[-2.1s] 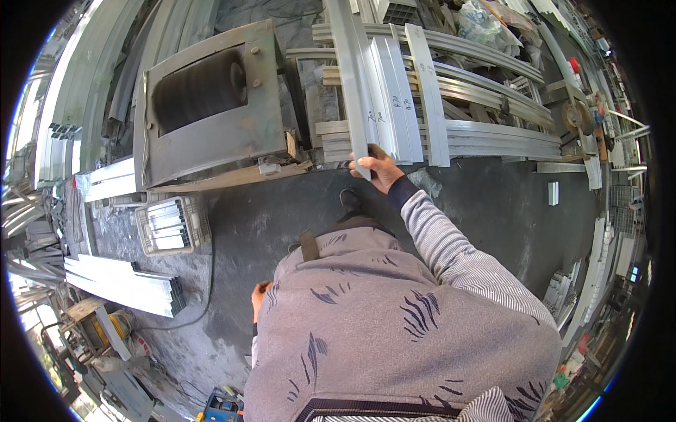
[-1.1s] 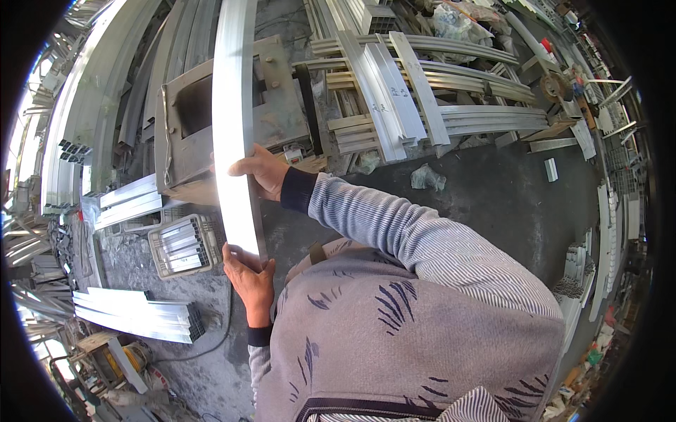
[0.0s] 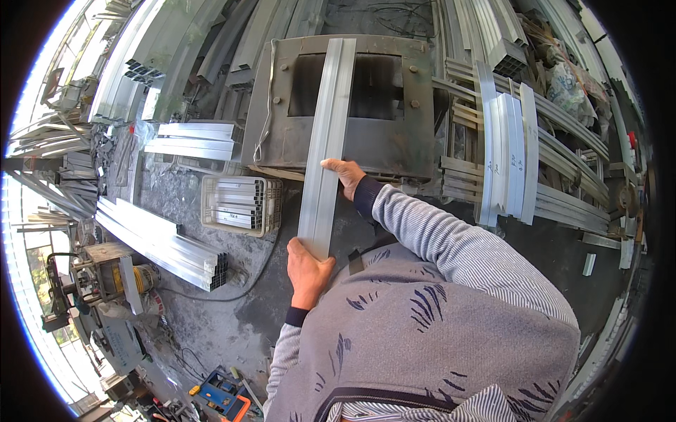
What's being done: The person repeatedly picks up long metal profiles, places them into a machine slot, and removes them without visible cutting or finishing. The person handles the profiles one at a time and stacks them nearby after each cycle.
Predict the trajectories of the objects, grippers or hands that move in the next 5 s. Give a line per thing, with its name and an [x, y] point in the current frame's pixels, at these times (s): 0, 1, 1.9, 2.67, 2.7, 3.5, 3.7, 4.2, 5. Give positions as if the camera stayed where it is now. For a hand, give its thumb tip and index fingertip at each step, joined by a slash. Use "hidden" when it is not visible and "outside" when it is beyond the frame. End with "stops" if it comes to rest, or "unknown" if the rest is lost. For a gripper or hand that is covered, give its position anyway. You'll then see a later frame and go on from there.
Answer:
long silver aluminum profile: [327, 142] [342, 107] [330, 189] [352, 85] [352, 87] [327, 182] [321, 196] [322, 162] [350, 99]
left hand: [328, 256]/[300, 242] [340, 210]/[310, 193] [333, 289]/[310, 277] [354, 180]/[326, 164] [354, 185]/[326, 168] [324, 283]/[298, 269] [316, 294]/[292, 284] [315, 272]/[332, 258] [342, 161]/[355, 165]
right hand: [321, 163]/[318, 163] [319, 121]/[330, 93] [311, 222]/[317, 192] [332, 93]/[343, 68] [332, 97]/[343, 72] [310, 221]/[319, 189] [319, 227]/[330, 190] [308, 190]/[333, 153] [334, 102]/[348, 78]

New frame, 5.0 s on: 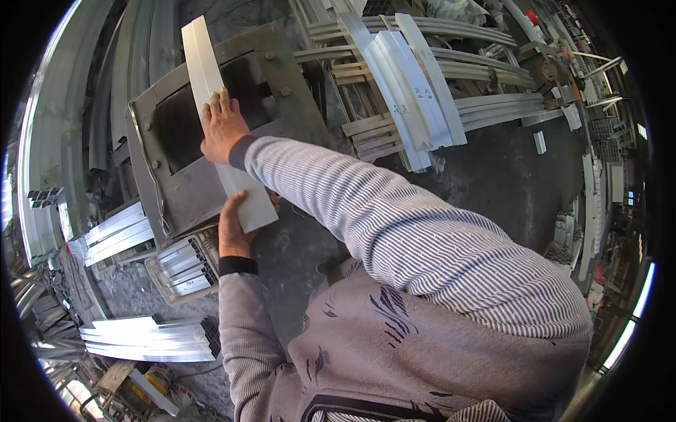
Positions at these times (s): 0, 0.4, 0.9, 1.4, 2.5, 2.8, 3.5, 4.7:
long silver aluminum profile: [219, 124] [239, 170] [246, 223] [219, 170] [238, 203] [256, 234] [280, 255] [254, 195]
left hand: [241, 192]/[257, 186] [272, 253]/[289, 247] [284, 304]/[295, 290] [256, 257]/[271, 244] [274, 281]/[287, 269] [291, 303]/[301, 295] [283, 308]/[306, 292] [300, 273]/[305, 270]
right hand: [207, 134]/[210, 103] [232, 199]/[230, 164] [245, 264]/[241, 227] [215, 207]/[209, 169] [236, 236]/[229, 200] [254, 264]/[248, 227] [282, 243]/[279, 217] [250, 222]/[263, 195]

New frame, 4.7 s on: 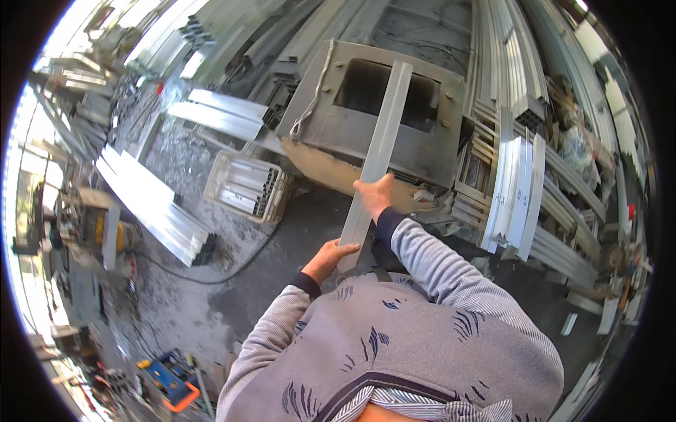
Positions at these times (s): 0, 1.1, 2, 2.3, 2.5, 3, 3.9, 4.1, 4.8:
long silver aluminum profile: [376, 167] [391, 142] [360, 161] [387, 110] [401, 100] [379, 154] [365, 150] [390, 119] [393, 106]
left hand: [357, 246]/[358, 249] [370, 220]/[369, 223] [341, 250]/[342, 248] [369, 182]/[369, 186] [384, 162]/[383, 169] [354, 239]/[355, 241] [332, 237]/[347, 241] [366, 204]/[352, 194] [371, 191]/[356, 175]
right hand: [356, 182]/[377, 175] [372, 162]/[391, 137] [338, 190]/[358, 164] [368, 126]/[386, 103] [385, 110]/[403, 88] [354, 183]/[372, 157] [349, 170]/[371, 141] [370, 139]/[396, 116] [366, 137]/[378, 109]

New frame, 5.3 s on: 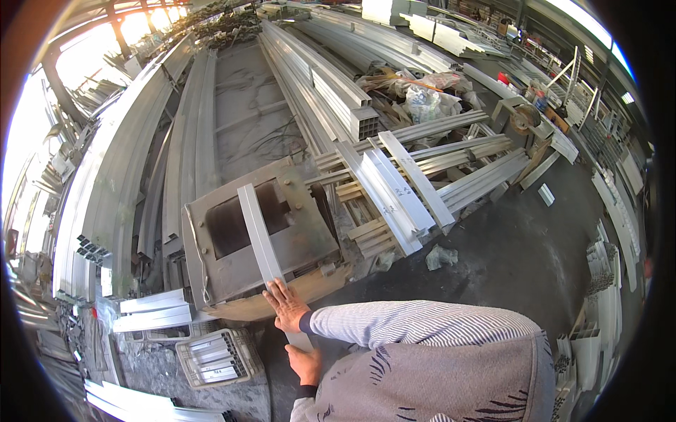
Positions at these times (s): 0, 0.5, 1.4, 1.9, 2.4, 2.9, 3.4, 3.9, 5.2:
long silver aluminum profile: [270, 269] [280, 296] [261, 220] [275, 266] [276, 301] [281, 340] [231, 303] [273, 246] [285, 297]
left hand: [316, 345]/[296, 349] [328, 374]/[313, 375] [298, 290]/[279, 289] [320, 346]/[301, 346] [319, 379]/[299, 379] outside [297, 374]/[269, 373] [313, 312]/[312, 312] [330, 377]/[332, 372]
right hand: [278, 317]/[267, 291] [292, 352]/[278, 325] [264, 259]/[254, 231] [283, 318]/[271, 290] [292, 357]/[273, 330] [286, 333]/[271, 336] [241, 325]/[248, 304] [264, 254]/[279, 240] [287, 325]/[288, 294]

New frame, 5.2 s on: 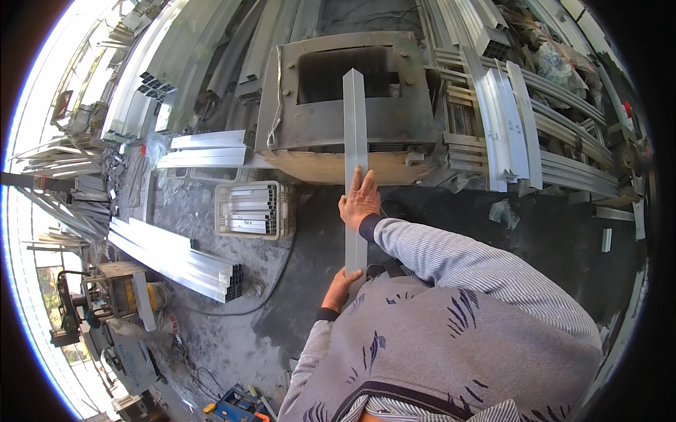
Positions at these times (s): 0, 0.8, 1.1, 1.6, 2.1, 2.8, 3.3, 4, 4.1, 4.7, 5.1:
long silver aluminum profile: [356, 169] [364, 100] [363, 129] [362, 164] [349, 166] [358, 84] [359, 141] [357, 107] [357, 101] [360, 108] [361, 138]
left hand: [359, 271]/[362, 267] [369, 174]/[372, 178] [369, 219]/[373, 219] [365, 257]/[367, 252] [350, 268]/[354, 259] [366, 170]/[344, 160] [365, 246]/[347, 237] [363, 217]/[346, 207] [363, 203]/[345, 192] [372, 212]/[353, 203] [370, 244]/[351, 235]
right hand: [344, 198]/[361, 167] [354, 103]/[368, 75] [354, 143]/[368, 111] [351, 180]/[368, 149] [337, 185]/[358, 154] [345, 94]/[347, 69] [344, 170]/[347, 139] [343, 139]/[346, 110] [343, 126]/[346, 98] [349, 136]/[350, 107] [348, 167]/[349, 137]

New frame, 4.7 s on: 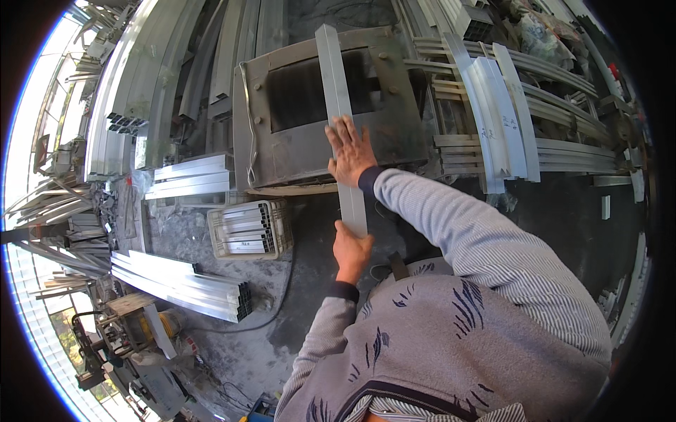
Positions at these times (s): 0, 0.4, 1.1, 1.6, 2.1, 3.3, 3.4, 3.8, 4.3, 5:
long silver aluminum profile: [341, 127] [346, 160] [343, 203] [342, 226] [345, 227] [339, 156] [339, 130] [340, 125] [349, 183] [342, 148]
left hand: [368, 236]/[347, 229] [369, 266]/[349, 259] [361, 297]/[341, 291] [360, 312]/[338, 308] [342, 307]/[341, 300] [357, 245]/[360, 242] [355, 215]/[357, 212] [357, 212]/[358, 208] [363, 272]/[364, 265] [359, 239]/[361, 235]
right hand: [333, 160]/[330, 127] [336, 194]/[334, 161] [333, 233]/[332, 201] [342, 237]/[351, 208] [341, 237]/[344, 236] [324, 173]/[325, 136] [321, 141]/[322, 106] [325, 137]/[324, 106] [336, 206]/[334, 174] [328, 166]/[327, 132]

